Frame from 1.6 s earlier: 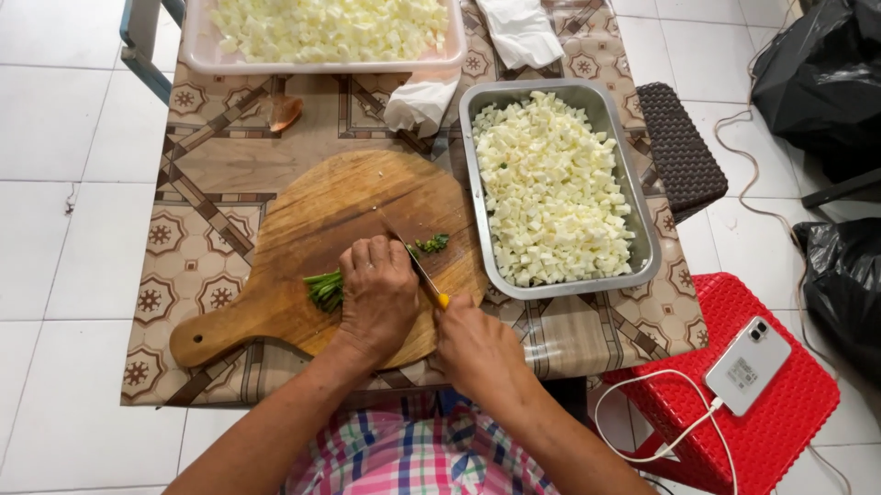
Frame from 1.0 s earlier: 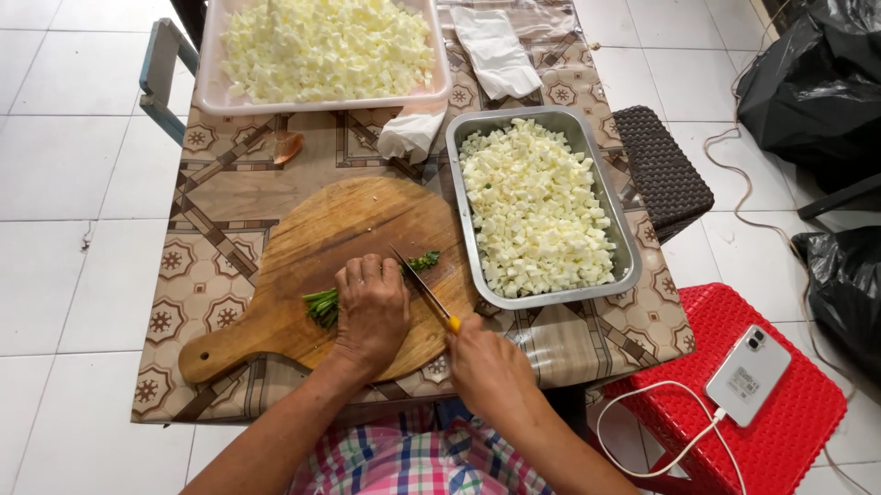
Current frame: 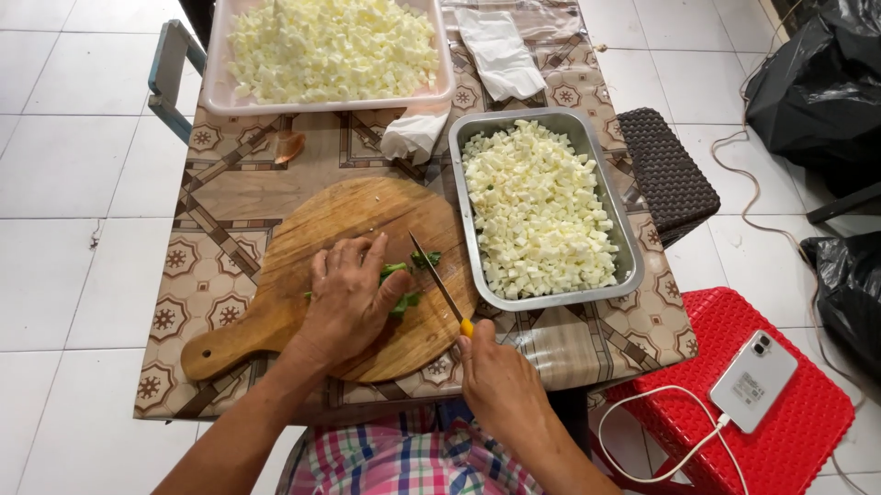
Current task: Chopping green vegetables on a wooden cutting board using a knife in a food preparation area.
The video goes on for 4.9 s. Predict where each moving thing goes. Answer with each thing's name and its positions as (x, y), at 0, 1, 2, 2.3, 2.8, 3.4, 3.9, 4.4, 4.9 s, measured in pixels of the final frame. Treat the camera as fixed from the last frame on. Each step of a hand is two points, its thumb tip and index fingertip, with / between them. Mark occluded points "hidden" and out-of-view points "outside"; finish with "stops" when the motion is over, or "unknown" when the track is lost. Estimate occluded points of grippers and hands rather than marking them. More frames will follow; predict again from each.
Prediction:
yellow-handled kitchen knife: (460, 318) (440, 327) (430, 304) (425, 301) (442, 322) (441, 324) (454, 325) (433, 325) (431, 325)
left hand: (401, 277)/(385, 236) (384, 287)/(390, 269) (386, 288)/(390, 269) (390, 287)/(391, 268) (388, 287)/(387, 276) (394, 286)/(388, 272) (388, 287)/(384, 272) stops
right hand: (459, 343)/(469, 359) (438, 346)/(453, 364) (445, 329)/(449, 341) (448, 332)/(445, 341) (466, 351)/(461, 364) (441, 344)/(456, 357) (466, 348)/(474, 366) (428, 344)/(442, 359) (429, 341)/(443, 358)

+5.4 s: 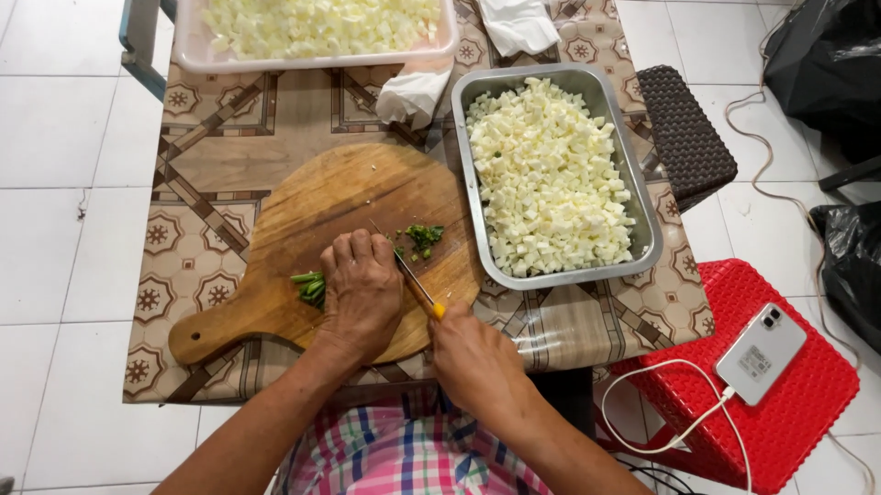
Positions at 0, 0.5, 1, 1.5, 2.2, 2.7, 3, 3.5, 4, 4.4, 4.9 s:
yellow-handled kitchen knife: (431, 302) (431, 298) (443, 302) (453, 282) (454, 301) (451, 304) (439, 308) (432, 305) (417, 280) (419, 278) (444, 276)
left hand: (381, 262)/(380, 247) (389, 267)/(377, 250) (386, 266)/(380, 259) (422, 284)/(377, 215) (388, 281)/(369, 224) (398, 267)/(380, 230) (393, 269)/(377, 228) (391, 268)/(378, 227) (391, 268)/(381, 228) stops
right hand: (443, 326)/(448, 341) (433, 323)/(453, 335) (444, 324)/(461, 338) (455, 309)/(465, 319) (450, 326)/(464, 336) (443, 324)/(457, 338) (432, 330)/(449, 339) (428, 321)/(443, 340) (424, 298)/(429, 318) (421, 303)/(439, 315) (438, 294)/(455, 310)

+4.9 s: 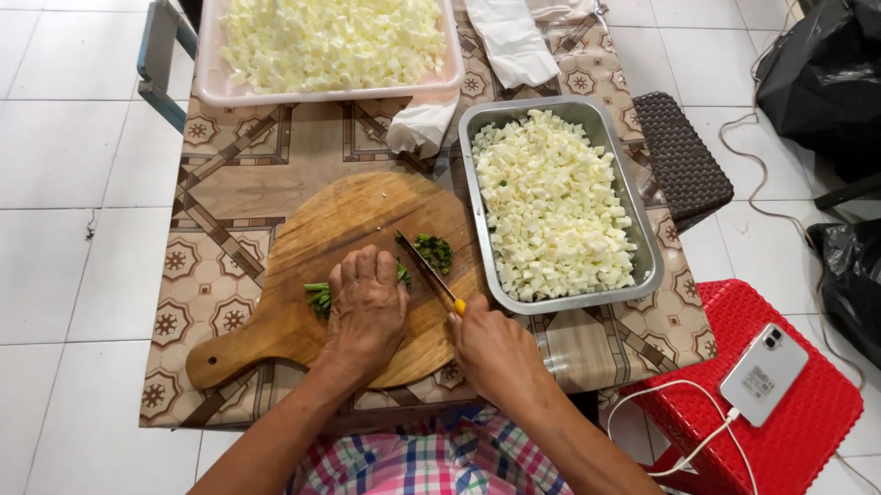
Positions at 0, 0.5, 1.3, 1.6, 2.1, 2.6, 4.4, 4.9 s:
yellow-handled kitchen knife: (453, 298) (446, 324) (432, 315) (434, 317) (420, 303) (437, 325) (442, 291) (442, 291)
bunch of green vegetable stalks: (357, 289) (357, 285) (353, 285) (353, 286) (352, 287) (355, 288) (339, 292) (341, 294)
left hand: (402, 286)/(390, 258) (399, 294)/(383, 246) (397, 293)/(384, 253) (396, 292)/(386, 255) (395, 288)/(384, 257) (395, 290)/(384, 267) (389, 285)/(366, 258) (387, 287)/(369, 269)
right hand: (448, 316)/(464, 332) (442, 347)/(455, 355) (425, 334)/(441, 352) (427, 332)/(440, 352) (440, 338)/(437, 349) (462, 360)/(458, 358) unknown

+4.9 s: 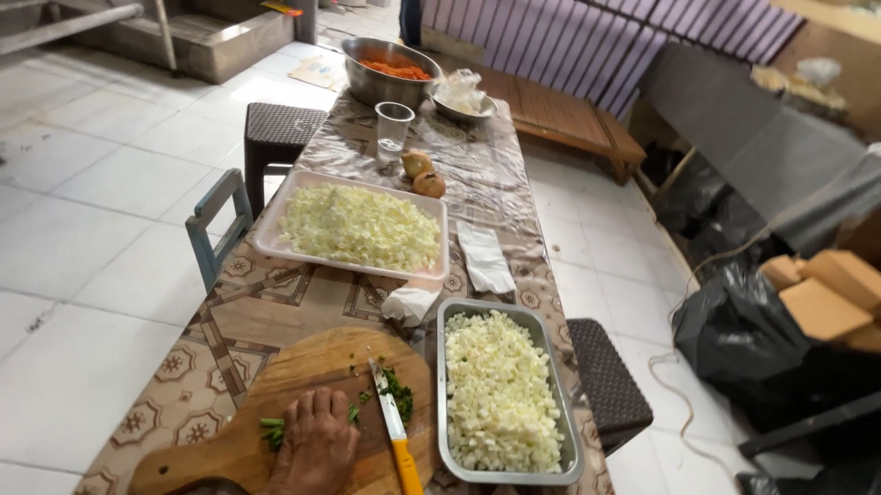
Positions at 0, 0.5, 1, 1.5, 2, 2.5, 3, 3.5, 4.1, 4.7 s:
yellow-handled kitchen knife: (398, 439) (398, 439) (403, 442) (399, 464) (417, 471) (408, 471) (399, 469) (394, 466) (393, 455) (403, 484)
bunch of green vegetable stalks: (308, 426) (316, 421) (316, 427) (322, 424) (339, 412) (335, 412) (333, 413) stops
left hand: (350, 429)/(340, 408) (360, 425)/(349, 412) (364, 434)/(351, 395) (343, 429)/(355, 411) (352, 418)/(370, 389) (366, 418)/(370, 393) (357, 417)/(370, 397) (360, 422)/(370, 389) (356, 421)/(370, 402) (360, 418)/(364, 407)

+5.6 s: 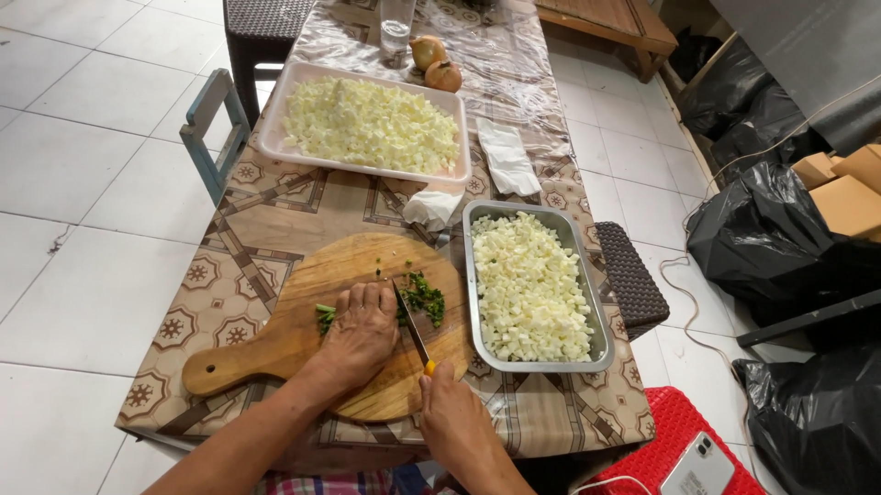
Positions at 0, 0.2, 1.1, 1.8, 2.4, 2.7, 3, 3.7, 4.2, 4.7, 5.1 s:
yellow-handled kitchen knife: (427, 360) (424, 359) (417, 344) (421, 345) (430, 367) (441, 365) (446, 350) (429, 365) (421, 359) stops
left hand: (387, 322)/(390, 296) (382, 320)/(390, 303) (380, 323)/(389, 307) (394, 322)/(387, 304) (391, 317)/(379, 300) (389, 322)/(380, 303) (410, 334)/(395, 280) (394, 326)/(389, 300) (390, 325)/(390, 302) (388, 325)/(390, 303) (397, 329)/(388, 302)
right hand: (420, 377)/(431, 395) (418, 375)/(428, 393) (408, 358)/(422, 382) (417, 365)/(423, 391) (428, 382)/(439, 402) (436, 380)/(451, 397) (440, 361)/(452, 370) (422, 381)/(434, 393) (414, 372)/(424, 387) (411, 368)/(421, 390) (408, 369)/(422, 383)

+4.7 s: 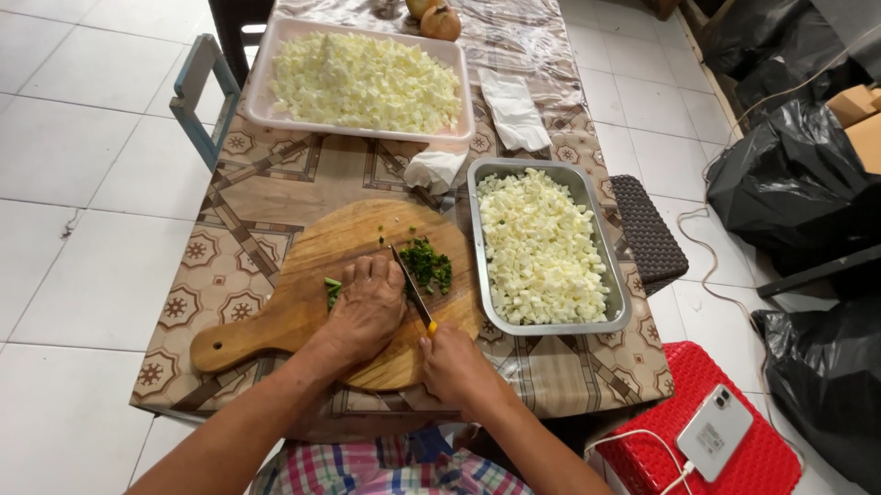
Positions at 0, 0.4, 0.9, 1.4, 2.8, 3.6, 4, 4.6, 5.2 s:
yellow-handled kitchen knife: (428, 322) (430, 328) (433, 327) (430, 323) (473, 326) (479, 323) (476, 328) (475, 330) (453, 334)
left hand: (394, 296)/(394, 273) (403, 299)/(392, 272) (403, 299)/(391, 274) (400, 295)/(390, 281) (408, 274)/(413, 267) (415, 228)/(423, 231) (402, 221)/(402, 224) (386, 296)/(387, 275) (400, 301)/(397, 267)
right hand: (419, 339)/(430, 361) (415, 340)/(431, 353) (421, 339)/(439, 354) (421, 340)/(436, 363) (469, 341)/(479, 357) (473, 340)/(488, 357) (474, 344)/(485, 362) (470, 346)/(484, 366) (449, 353)/(460, 370)

